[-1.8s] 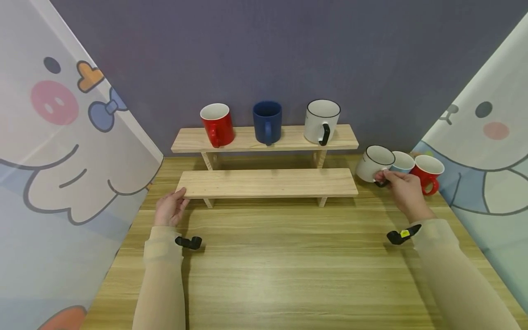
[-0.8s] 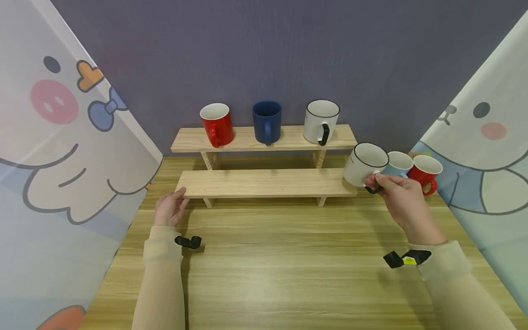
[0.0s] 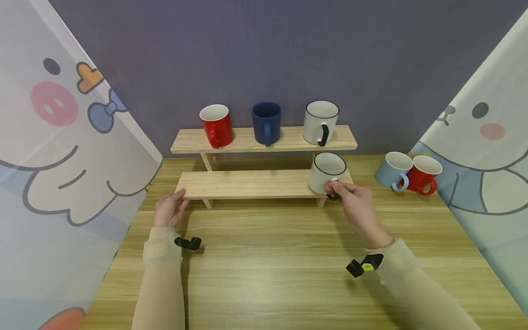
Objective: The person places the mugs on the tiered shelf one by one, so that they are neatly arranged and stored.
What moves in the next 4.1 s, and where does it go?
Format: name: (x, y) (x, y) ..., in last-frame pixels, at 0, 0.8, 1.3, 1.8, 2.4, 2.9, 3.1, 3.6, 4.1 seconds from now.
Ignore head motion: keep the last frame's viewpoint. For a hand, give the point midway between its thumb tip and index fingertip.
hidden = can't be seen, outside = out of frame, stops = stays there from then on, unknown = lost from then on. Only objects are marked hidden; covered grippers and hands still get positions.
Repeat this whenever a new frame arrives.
right hand: (333, 184) (323, 184) (324, 184) (345, 182) (384, 172) (411, 170) (417, 172) (417, 177) (410, 179)

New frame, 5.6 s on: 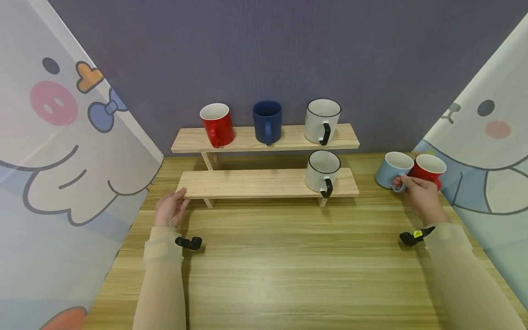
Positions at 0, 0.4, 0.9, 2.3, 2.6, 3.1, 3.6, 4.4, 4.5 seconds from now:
light blue mug: (394, 171) (394, 168) (389, 165) (353, 171) (329, 171) (288, 180) (268, 177) (270, 170) (270, 170)
right hand: (406, 178) (407, 177) (407, 177) (385, 189) (356, 191) (307, 195) (275, 191) (266, 182) (266, 182)

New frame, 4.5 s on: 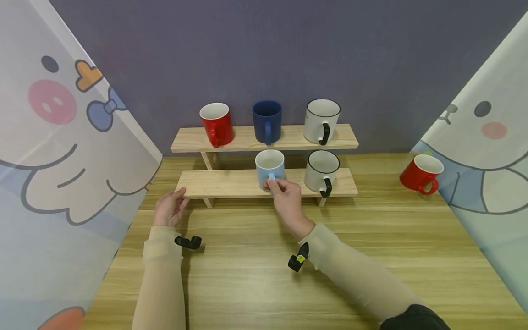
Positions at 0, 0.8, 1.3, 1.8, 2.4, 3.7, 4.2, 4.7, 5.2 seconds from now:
right hand: (266, 182) (264, 184) (273, 187) (290, 186) (328, 178) (424, 166) (447, 171) (444, 181) (439, 182)

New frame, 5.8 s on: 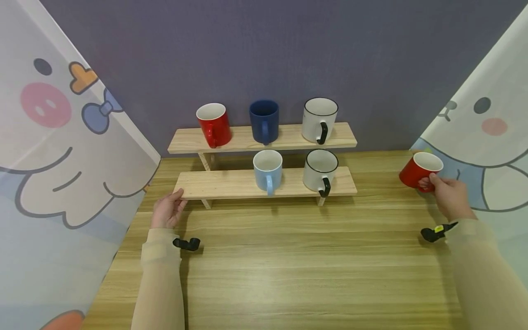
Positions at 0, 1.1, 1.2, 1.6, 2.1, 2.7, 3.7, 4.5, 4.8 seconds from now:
red mug with white interior: (421, 171) (414, 163) (411, 162) (398, 160) (386, 160) (348, 167) (255, 185) (215, 182) (212, 176)
right hand: (436, 179) (432, 171) (429, 171) (419, 171) (415, 176) (377, 186) (276, 199) (217, 196) (207, 190)

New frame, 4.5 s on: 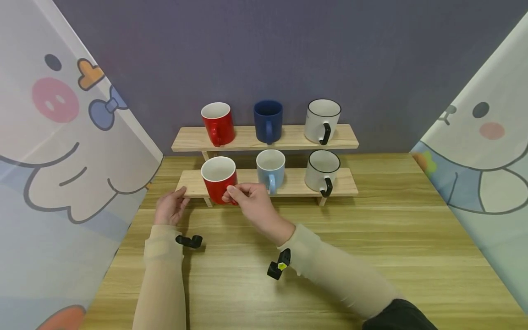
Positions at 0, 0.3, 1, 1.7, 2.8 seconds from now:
right hand: (222, 193) (212, 188) (207, 183) (206, 184) unknown

